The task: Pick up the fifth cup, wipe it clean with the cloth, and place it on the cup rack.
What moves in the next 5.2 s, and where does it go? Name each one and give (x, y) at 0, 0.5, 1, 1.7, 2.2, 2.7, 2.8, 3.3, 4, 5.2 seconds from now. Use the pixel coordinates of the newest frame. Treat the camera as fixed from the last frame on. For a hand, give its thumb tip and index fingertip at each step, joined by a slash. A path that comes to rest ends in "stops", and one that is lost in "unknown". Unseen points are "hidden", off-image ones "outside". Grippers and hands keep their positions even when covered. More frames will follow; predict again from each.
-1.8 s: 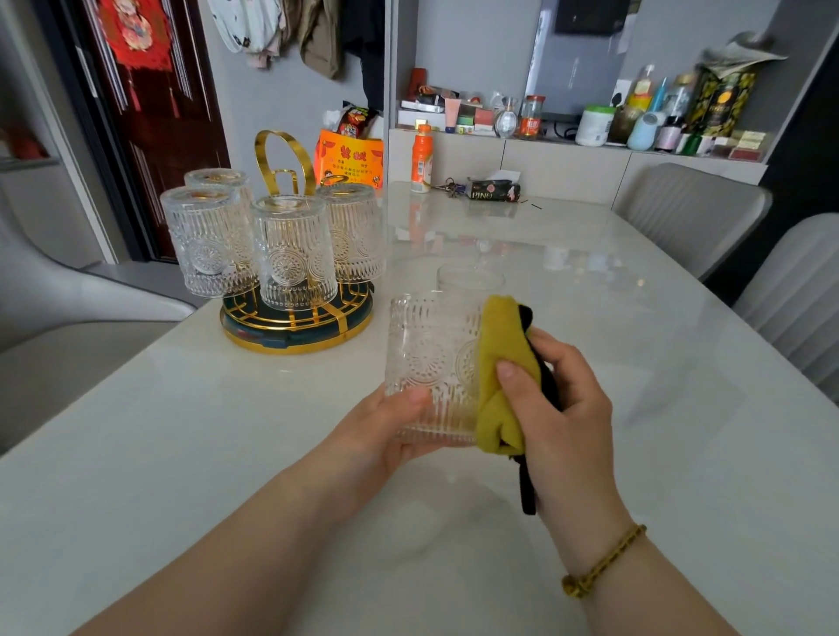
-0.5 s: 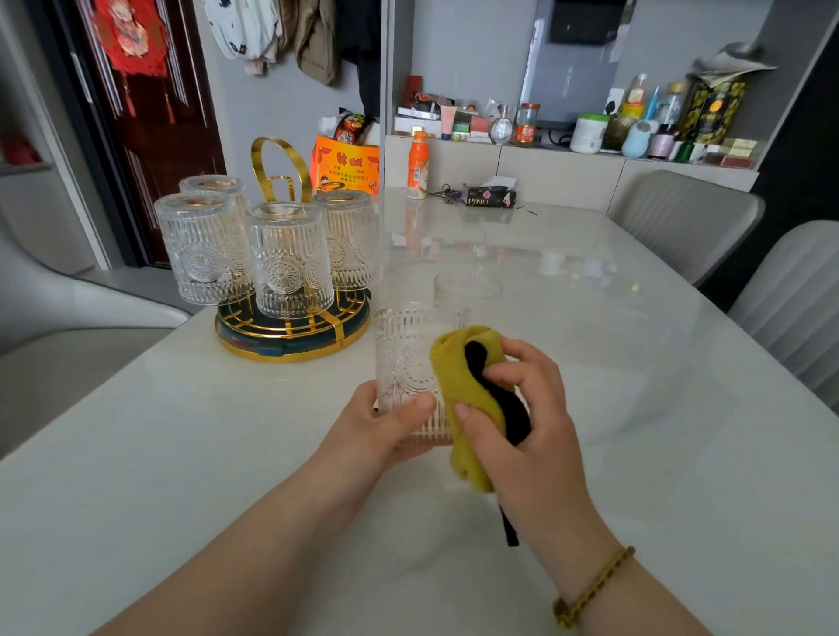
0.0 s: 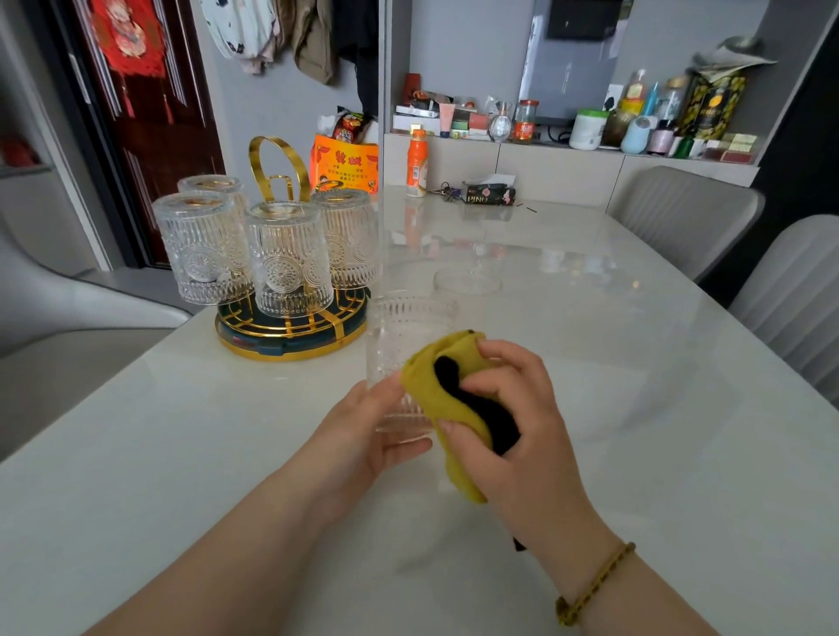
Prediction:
clear embossed glass cup: (404, 357) (404, 358) (413, 357) (427, 369) (432, 375) (437, 361) (438, 370) (396, 356) (415, 364) (443, 381)
yellow and black cloth: (458, 407) (466, 420) (471, 419) (496, 395) (501, 388) (501, 399) (500, 400) (464, 419) (476, 403) (520, 383)
left hand: (416, 378)/(435, 377) (402, 372)/(428, 371) (400, 364)/(425, 367) (441, 417)/(436, 368) (431, 412)/(451, 381) (425, 386)/(438, 370) (430, 395)/(424, 360) (408, 380)/(427, 363) (419, 396)/(440, 363) (460, 432)/(461, 384)
right hand: (432, 422)/(447, 400) (437, 410)/(458, 399) (459, 395)/(471, 391) (479, 368)/(493, 360) (477, 370)/(504, 356) (489, 372)/(492, 372) (488, 373)/(494, 373) (437, 400)/(453, 388) (455, 399)/(467, 379) (508, 353)/(517, 351)

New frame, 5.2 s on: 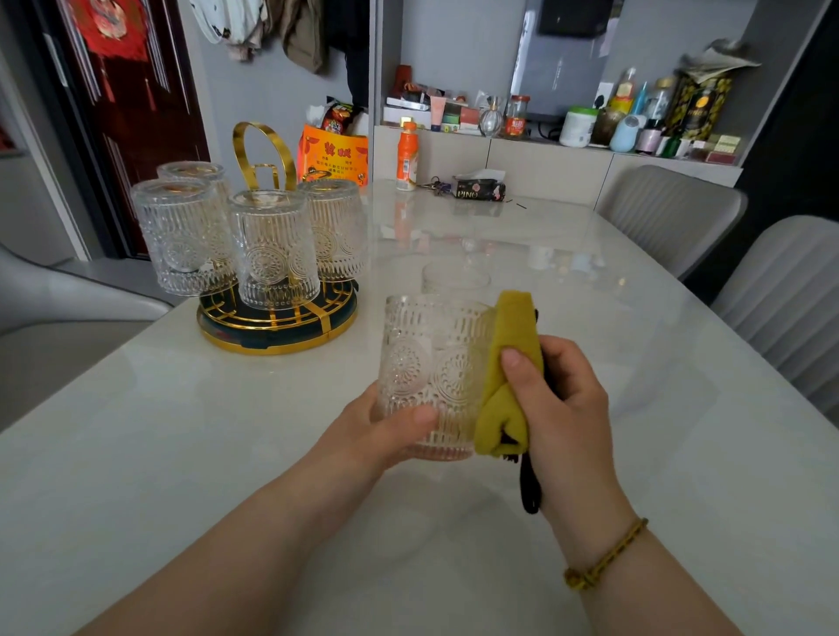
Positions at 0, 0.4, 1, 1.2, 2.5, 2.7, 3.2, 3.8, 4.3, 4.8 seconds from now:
clear embossed glass cup: (431, 375) (408, 358) (402, 332) (384, 348) (406, 354) (413, 347) (430, 368) (420, 354) (438, 392) (439, 407)
yellow and black cloth: (509, 378) (475, 391) (465, 407) (446, 418) (462, 411) (468, 403) (502, 382) (484, 392) (551, 352) (527, 404)
left hand: (447, 426)/(449, 378) (426, 405)/(447, 381) (412, 361)/(405, 350) (414, 370)/(419, 354) (397, 349)/(423, 365) (393, 361)/(402, 353) (435, 412)/(462, 384) (412, 399)/(454, 373) (436, 458)/(456, 401) (411, 456)/(431, 383)
right hand: (497, 347)/(506, 345) (451, 391)/(467, 366) (445, 382)/(465, 377) (415, 414)/(438, 393) (441, 381)/(462, 383) (442, 381)/(470, 374) (487, 356)/(502, 356) (471, 364)/(482, 375) (548, 328)/(561, 323) (496, 390)/(504, 370)

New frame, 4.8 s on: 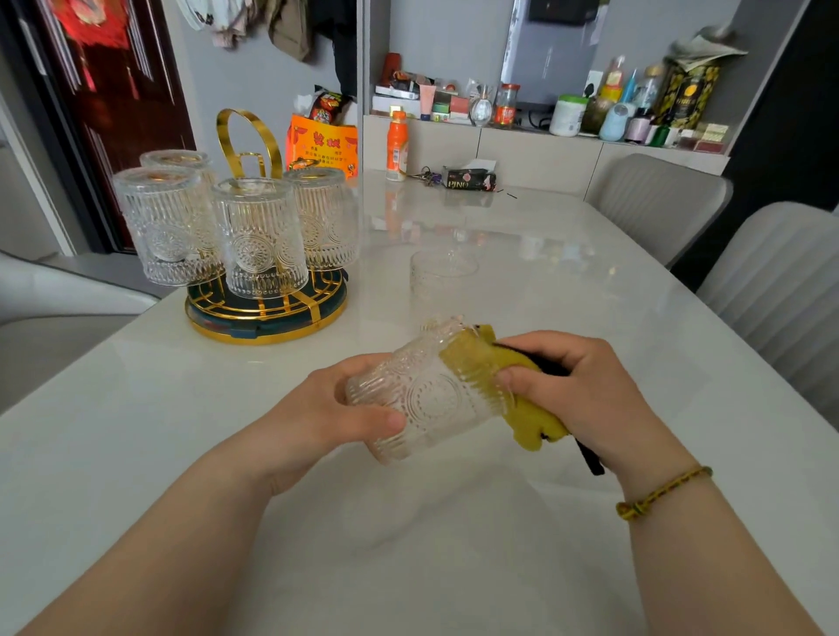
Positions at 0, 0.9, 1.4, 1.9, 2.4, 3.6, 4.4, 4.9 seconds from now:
clear embossed glass cup: (426, 391) (410, 379) (434, 400) (413, 395) (410, 393) (409, 393) (419, 388) (422, 384)
yellow and black cloth: (511, 386) (464, 382) (445, 403) (421, 399) (414, 391) (418, 395) (433, 397) (435, 391)
left hand: (398, 438)/(419, 368) (367, 360)/(406, 355) (406, 345)/(433, 361) (375, 334)/(417, 355) (379, 345)/(403, 349) (365, 337)/(408, 350) (377, 403)/(398, 318) (385, 397)/(411, 331)
right hand: (482, 373)/(489, 352) (472, 390)/(475, 344) (452, 379)/(439, 373) (423, 400)/(418, 381) (420, 411)/(406, 357) (422, 386)/(420, 369) (450, 367)/(432, 364) (446, 366)/(426, 353)

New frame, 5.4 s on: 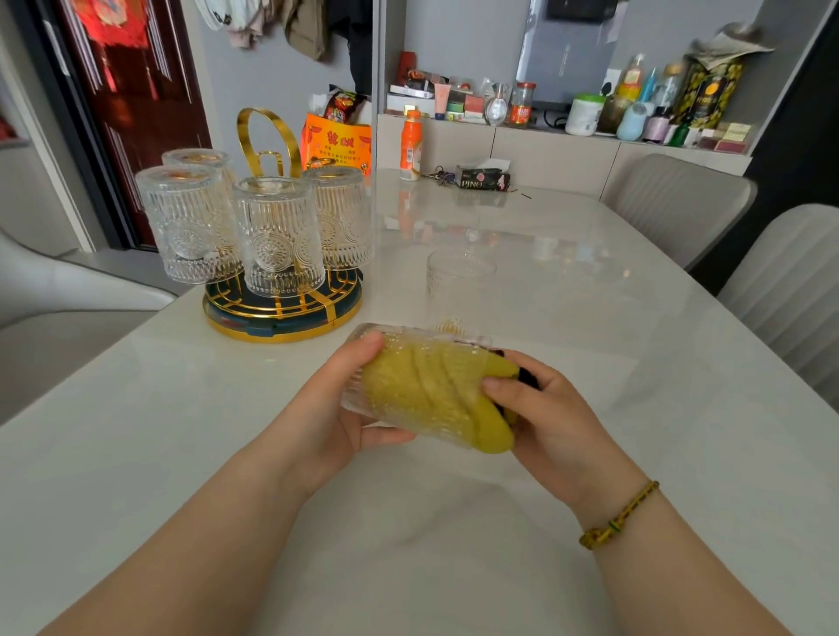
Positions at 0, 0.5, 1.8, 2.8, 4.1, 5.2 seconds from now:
clear embossed glass cup: (419, 386) (384, 344) (430, 380) (431, 380) (425, 389) (428, 341)
yellow and black cloth: (446, 391) (538, 349) (482, 427) (484, 429) (501, 398) (441, 439)
left hand: (377, 344)/(411, 343) (353, 309)/(382, 308) (413, 337)/(418, 332) (406, 338)/(418, 331) (370, 326)/(426, 351) (409, 363)/(389, 316)
right hand: (463, 399)/(458, 365) (551, 330)/(545, 316) (462, 366)/(453, 358) (463, 362)/(453, 354) (474, 355)/(493, 331) (469, 377)/(482, 406)

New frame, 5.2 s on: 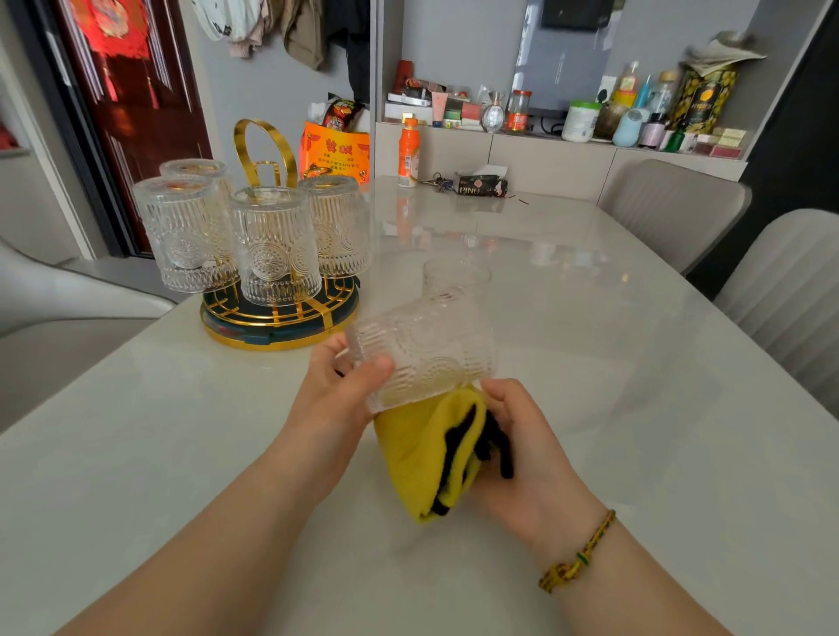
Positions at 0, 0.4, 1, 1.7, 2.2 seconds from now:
clear embossed glass cup: (422, 349) (410, 366) (366, 328) stops
yellow and black cloth: (435, 447) (487, 403) (419, 460) (469, 430) (459, 438)
left hand: (402, 372)/(384, 323) (450, 422)/(427, 368) (437, 377)/(386, 320) (433, 391)/(399, 324) (442, 391)/(397, 317)
right hand: (464, 384)/(476, 414) (484, 372)/(504, 339) (431, 394)/(416, 393) (484, 377)/(468, 377) (463, 382)/(459, 384)

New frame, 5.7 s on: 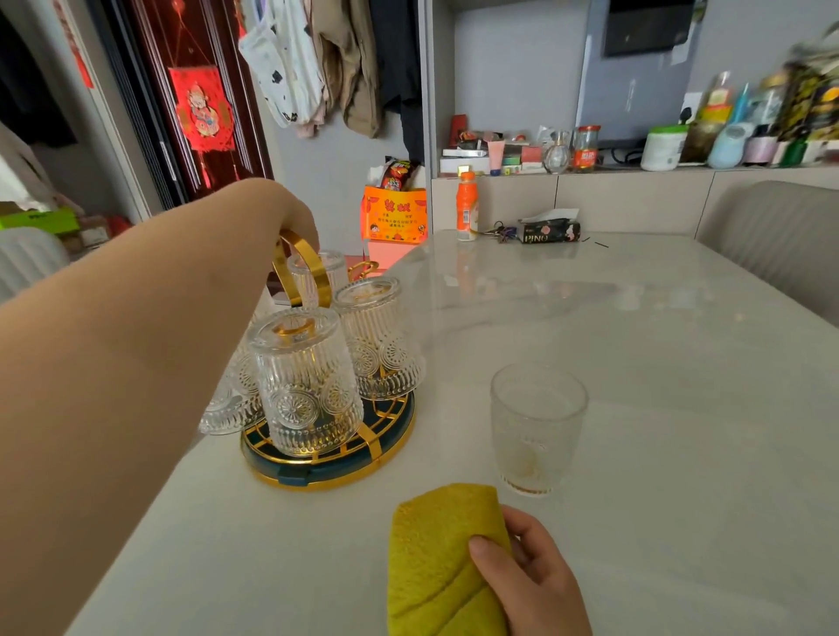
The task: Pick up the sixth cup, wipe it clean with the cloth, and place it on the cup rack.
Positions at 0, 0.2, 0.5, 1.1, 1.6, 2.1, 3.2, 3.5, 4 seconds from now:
clear embossed glass cup: (536, 430) (536, 430) (536, 430) (536, 430) (537, 424) (531, 439) (460, 594) outside outside
yellow and black cloth: (446, 564) (445, 569) (448, 591) outside outside outside outside outside outside
right hand: (458, 565)/(461, 522) (448, 543)/(468, 522) (463, 536)/(469, 513) (714, 625)/(722, 605) (724, 593)/(740, 581) (711, 593)/(727, 581) outside outside outside

